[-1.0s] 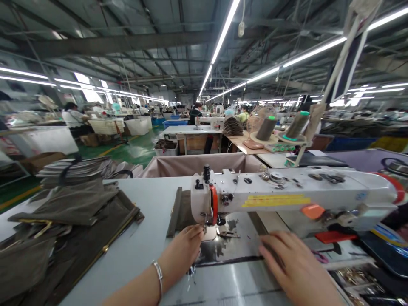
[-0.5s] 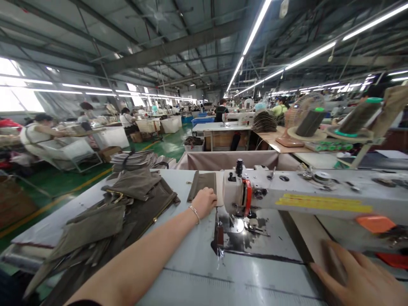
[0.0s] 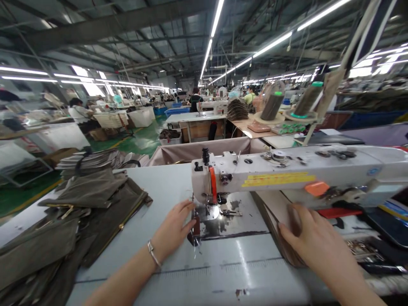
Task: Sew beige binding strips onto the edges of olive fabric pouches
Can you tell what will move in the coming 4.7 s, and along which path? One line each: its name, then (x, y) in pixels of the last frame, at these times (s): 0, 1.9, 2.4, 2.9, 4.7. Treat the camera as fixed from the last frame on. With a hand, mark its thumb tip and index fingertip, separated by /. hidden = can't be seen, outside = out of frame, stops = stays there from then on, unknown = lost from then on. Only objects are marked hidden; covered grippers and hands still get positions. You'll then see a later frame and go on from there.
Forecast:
beige binding strip: (285, 221) (213, 255) (213, 253) (215, 265) (215, 255)
olive zippered pouch: (35, 248) (35, 248) (35, 248) (35, 248) (136, 272)
left hand: (193, 219)/(198, 206) (211, 243)/(215, 226) (210, 240)/(215, 225) (210, 241)/(214, 224) (150, 234)/(156, 226)
right hand: (283, 225)/(292, 209) (229, 295)/(214, 273) unknown

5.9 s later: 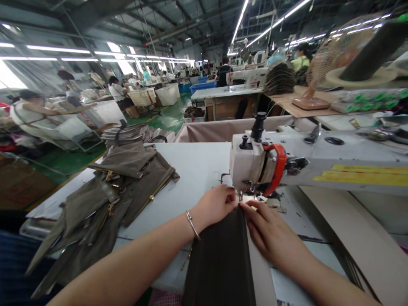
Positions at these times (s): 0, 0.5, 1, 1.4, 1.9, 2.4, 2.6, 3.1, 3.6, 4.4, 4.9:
beige binding strip: (258, 263) (259, 263) (261, 261) (262, 271) (262, 270) (261, 267) (260, 261) (259, 258) (259, 257) (257, 250) (254, 241)
olive zippered pouch: (220, 259) (221, 255) (224, 254) (226, 249) (224, 244) (222, 260) (221, 257) (222, 255) (220, 254) (223, 237) (221, 229)
left hand: (235, 204)/(234, 206) (238, 203)/(237, 205) (237, 199)/(237, 200) (236, 200)/(236, 198) outside (245, 226)/(247, 209) (245, 227)/(246, 209) (245, 225)/(247, 209) (245, 221)/(248, 209) outside/(258, 305) (247, 293)/(250, 288)
right hand: (251, 226)/(241, 206) (253, 225)/(243, 203) (252, 225)/(243, 204) (252, 227)/(243, 208) (260, 242)/(246, 224) (260, 243)/(245, 223) (260, 243)/(246, 220) (260, 244)/(246, 221) (259, 241)/(246, 220) outside/(256, 282) (271, 303)/(255, 277)

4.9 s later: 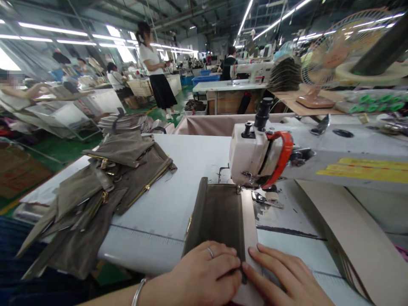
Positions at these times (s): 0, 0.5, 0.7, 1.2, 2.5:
beige binding strip: (249, 234) (248, 218) (248, 216) (248, 208) (246, 195)
olive zippered pouch: (217, 221) (217, 207) (216, 203) (218, 193) (218, 168)
left hand: (239, 282)/(242, 278) (235, 263)/(238, 256) (236, 256)/(240, 250) (236, 237)/(241, 233) (237, 205)/(240, 200)
right hand: (262, 293)/(247, 268) (266, 271)/(244, 251) (268, 268)/(245, 248) (257, 258)/(244, 237) (246, 224)/(242, 198)

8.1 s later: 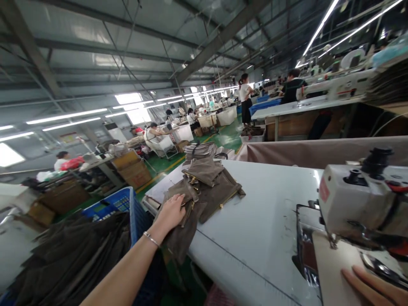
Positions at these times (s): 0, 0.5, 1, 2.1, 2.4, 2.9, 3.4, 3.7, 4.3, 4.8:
beige binding strip: hidden hidden (342, 302) outside outside outside outside outside outside outside
olive zippered pouch: (182, 234) (174, 232) (228, 249) (308, 300) (309, 297) (307, 298) (310, 300) (312, 290) (313, 295) (304, 299)
left hand: (187, 204)/(189, 193) (178, 245)/(193, 228) (240, 240)/(246, 232) (320, 245)/(328, 247) (321, 243)/(329, 246) (323, 240)/(325, 242) (324, 236)/(325, 239) outside outside (333, 277)/(342, 259)

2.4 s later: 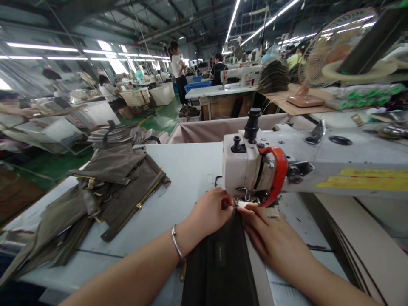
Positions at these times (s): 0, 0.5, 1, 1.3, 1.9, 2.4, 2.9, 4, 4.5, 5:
beige binding strip: (258, 268) (260, 272) (260, 274) (261, 288) (262, 295) (258, 277) (258, 276) (251, 248) (249, 232) (248, 222)
olive zippered pouch: (220, 262) (219, 263) (221, 264) (220, 257) (221, 262) (215, 268) (218, 265) (215, 237) (215, 223) (215, 209)
left hand: (229, 208)/(234, 208) (230, 204)/(232, 205) (231, 201)/(232, 203) (241, 302)/(250, 281) (234, 282)/(246, 267) (235, 234)/(240, 216) (235, 230)/(240, 214) outside/(245, 292) (237, 283)/(245, 269) (235, 261)/(244, 256)
right hand: (248, 229)/(240, 210) (249, 228)/(239, 209) (250, 228)/(239, 211) (255, 248)/(241, 227) (257, 262)/(243, 240) (259, 261)/(243, 237) (260, 258)/(243, 235) (278, 290)/(248, 263) (279, 285)/(249, 263) (272, 284)/(248, 260)

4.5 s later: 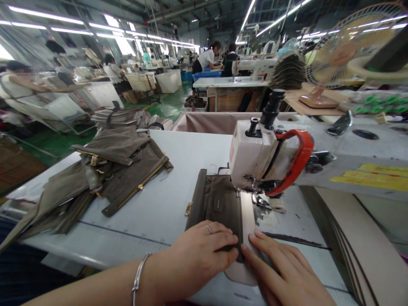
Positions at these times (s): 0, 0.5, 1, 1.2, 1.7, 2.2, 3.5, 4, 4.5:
beige binding strip: (248, 223) (247, 213) (247, 205) (246, 205) (246, 200) (244, 197) (235, 179) hidden hidden
olive zippered pouch: (214, 211) (216, 197) (216, 188) (217, 187) (216, 180) (214, 173) (214, 168) hidden hidden
left hand: (232, 267)/(241, 256) (232, 247)/(241, 243) (234, 232)/(239, 229) (234, 232)/(236, 230) (233, 220)/(236, 219) (234, 210)/(238, 207) (230, 207)/(240, 200) (221, 203)/(228, 185) (220, 206)/(227, 196)
right hand: (272, 273)/(245, 250) (265, 272)/(244, 248) (258, 257)/(241, 233) (257, 255)/(242, 232) (253, 241)/(241, 218) (248, 236)/(241, 209) unknown

